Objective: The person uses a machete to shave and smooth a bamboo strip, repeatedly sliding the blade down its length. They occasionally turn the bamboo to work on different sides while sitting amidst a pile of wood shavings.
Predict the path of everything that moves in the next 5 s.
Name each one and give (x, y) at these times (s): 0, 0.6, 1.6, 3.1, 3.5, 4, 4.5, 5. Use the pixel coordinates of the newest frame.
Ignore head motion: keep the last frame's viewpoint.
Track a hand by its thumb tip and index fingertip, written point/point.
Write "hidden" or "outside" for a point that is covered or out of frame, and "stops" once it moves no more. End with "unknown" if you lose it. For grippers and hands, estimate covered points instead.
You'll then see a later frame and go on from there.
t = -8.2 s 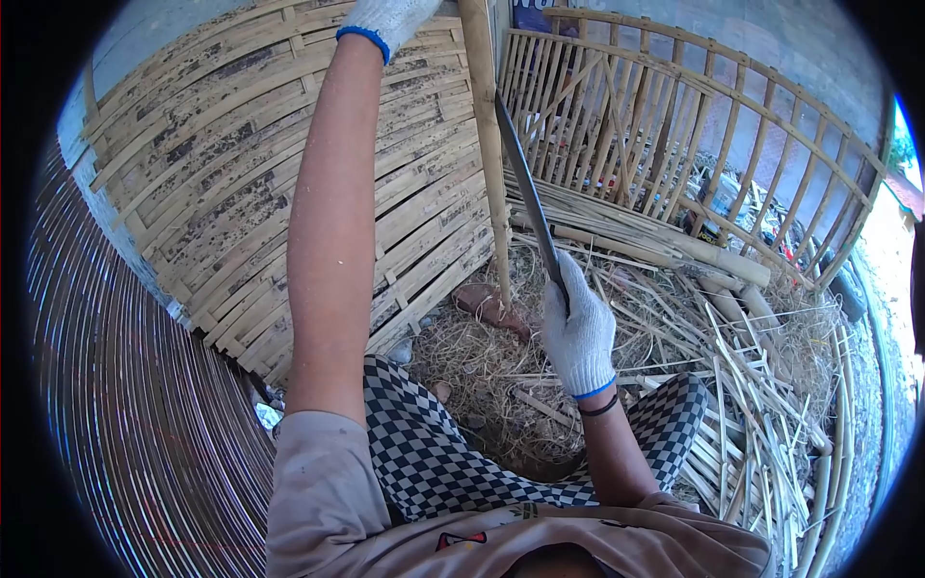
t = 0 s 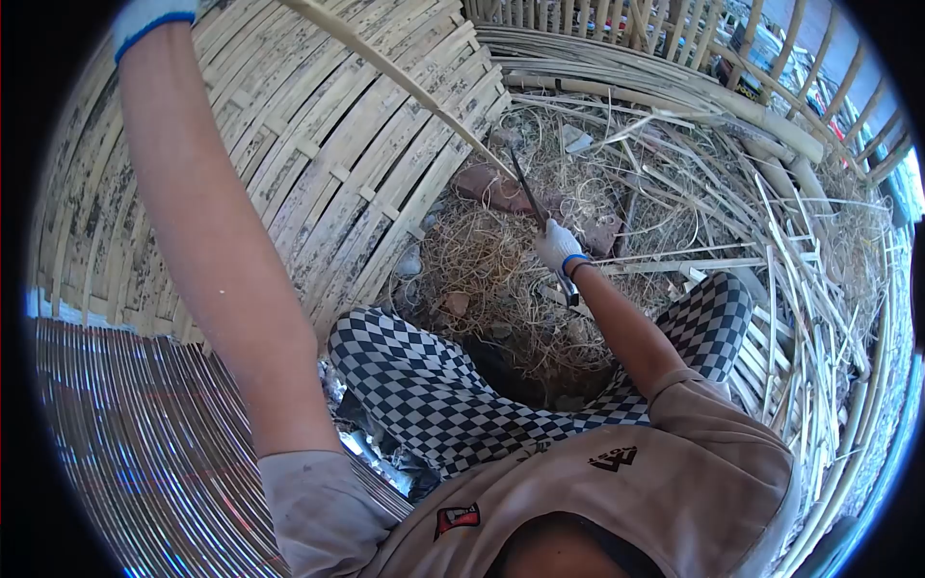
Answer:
machete: (532, 199) (531, 220) (498, 170) (474, 168) (473, 163) (485, 170) (494, 172) (499, 179)
long bamboo strip: (379, 61) (355, 88) (385, 99) (311, 122) (319, 119) (305, 146) (302, 153) (297, 161)
right hand: (537, 236)/(548, 234) (503, 253)/(504, 261) (496, 233)/(509, 219) (492, 228)/(505, 219) (498, 223)/(503, 211) (507, 229)/(511, 219) (513, 230)/(517, 219) (519, 234)/(522, 224)

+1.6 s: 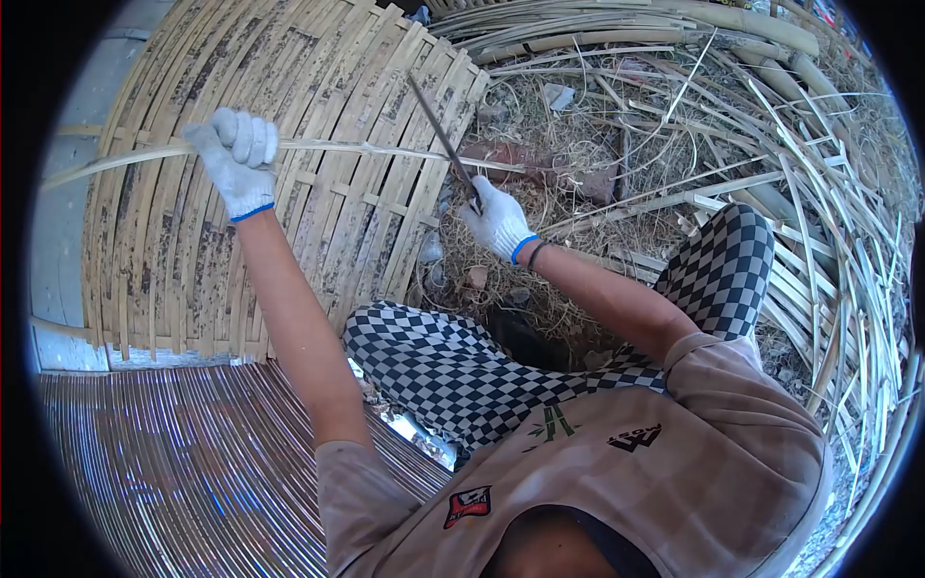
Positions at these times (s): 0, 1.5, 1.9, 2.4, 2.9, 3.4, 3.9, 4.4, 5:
machete: (449, 152) (431, 155) (435, 150) (454, 152) (466, 151) (473, 156) (491, 159) (516, 163) (426, 145)
long bamboo strip: (296, 144) (270, 172) (276, 167) (276, 189) (275, 195) (275, 202) (275, 198) (276, 192) (278, 161)
left hand: (184, 123)/(224, 149) (272, 154)/(309, 163) (275, 146)/(308, 153) (271, 169)/(303, 179) (270, 172)/(303, 185) (271, 178)/(302, 188) (273, 170)/(305, 186) (275, 166)/(308, 180) (283, 136)/(308, 146)
right hand: (463, 210)/(475, 192) (462, 205)/(474, 194) (473, 198)/(475, 185) (488, 200)/(490, 190) (497, 200)/(499, 189) (506, 201)/(507, 192) (516, 199)/(518, 189) (537, 202)/(540, 192) (476, 189)/(478, 178)

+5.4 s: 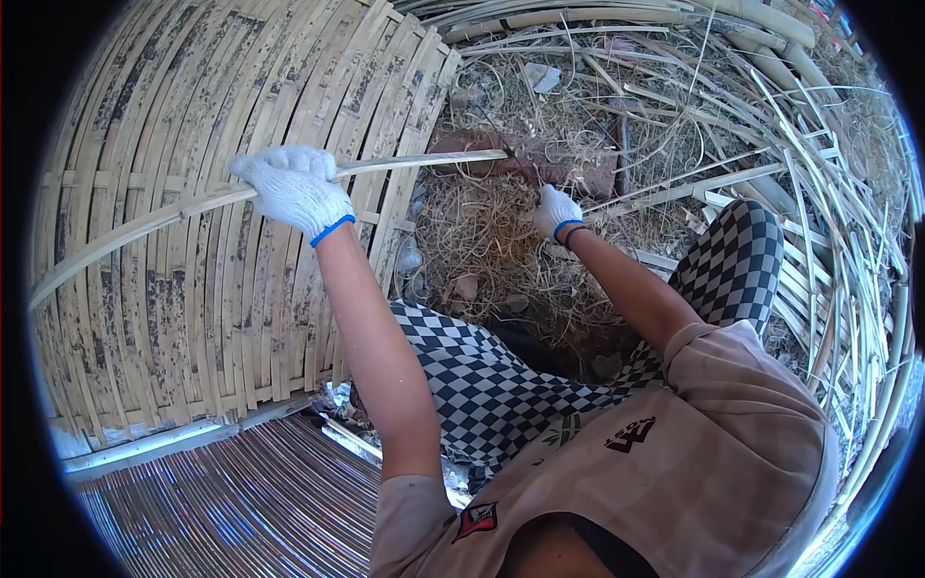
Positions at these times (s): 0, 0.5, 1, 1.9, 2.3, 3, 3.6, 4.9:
machete: (520, 163) (442, 154) (526, 166) (461, 180) (166, 93) (226, 84) (232, 98) (305, 111)
long bamboo strip: (228, 197) (230, 187) (210, 197) (93, 190) (53, 287) (134, 206) (154, 192) (150, 206)
left hand: (229, 157)/(277, 181) (231, 155)/(281, 173) (211, 167)/(244, 155) unknown
right hand: (538, 207)/(547, 199) (510, 199)/(513, 188) (524, 206)/(523, 207) (524, 277)/(524, 248) (291, 195)/(305, 114) (301, 141)/(336, 92) (306, 169)/(341, 132) (390, 180)/(409, 155)

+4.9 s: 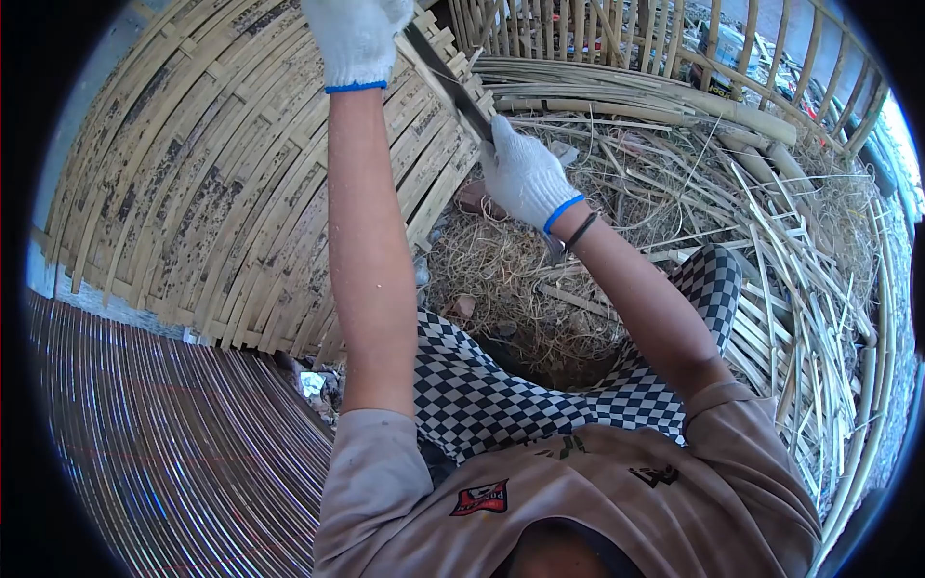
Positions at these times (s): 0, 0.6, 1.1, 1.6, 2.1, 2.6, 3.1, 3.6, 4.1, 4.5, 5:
machete: (455, 90) (449, 84) (458, 115) (433, 122) (467, 141) (469, 141) (451, 145) (487, 156) (498, 155) (510, 158) (519, 176)
long bamboo strip: (416, 61) (416, 62) (404, 80) (389, 88) (396, 99) (383, 112) (386, 115) (389, 107) (409, 114) (412, 114) (403, 114)
left hand: outside outside outside/(336, 17) outside/(309, 51) (271, 5)/(300, 67) (236, 39)/(272, 85) (224, 43)/(273, 85) (259, 19)/(269, 67) (271, 4)/(260, 45) outside/(259, 25) outside/(262, 15)
right hand: (486, 145)/(499, 138) (483, 155)/(496, 142) (475, 175)/(486, 166) (480, 199)/(484, 182) (483, 201)/(492, 194) (488, 202)/(494, 190) (491, 211)/(500, 194) (505, 204)/(510, 196) (521, 203)/(525, 195) (522, 201)/(527, 196) (524, 212)/(527, 206)

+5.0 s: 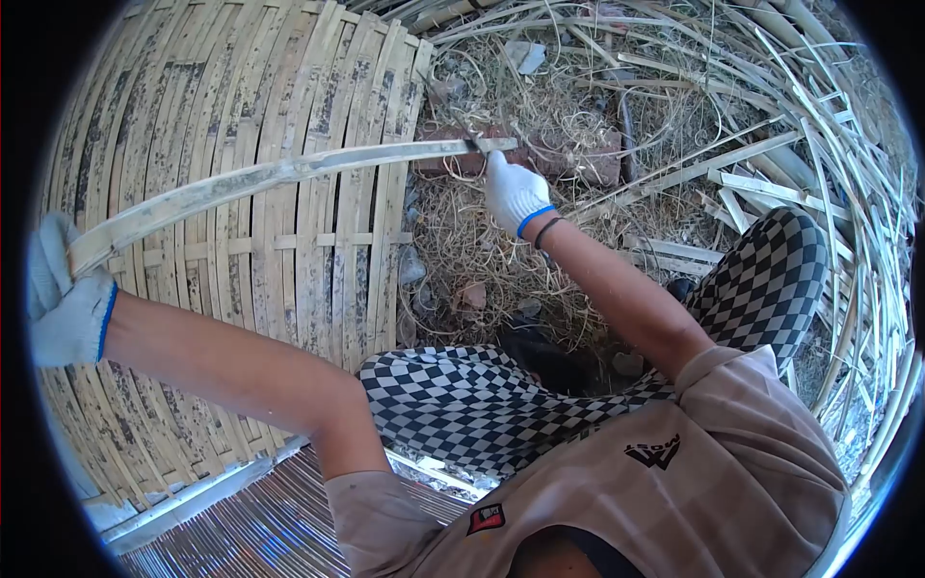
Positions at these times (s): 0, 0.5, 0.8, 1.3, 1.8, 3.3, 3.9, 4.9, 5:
machete: (468, 133) (490, 139) (476, 143) (523, 145) (521, 146) (101, 299) (110, 289) (161, 285) (168, 279)
long bamboo strip: (253, 179) (253, 185) (254, 181) (254, 179) (253, 174) (93, 459) (99, 482) (115, 462) (121, 453)
right hand: (495, 181)/(497, 170) (516, 179)/(521, 167) (513, 180)/(517, 167) (522, 177)/(529, 168) (531, 185)/(538, 178) (321, 426)/(326, 351) (263, 405)/(308, 323) (257, 369)/(298, 304) (251, 353)/(294, 295)

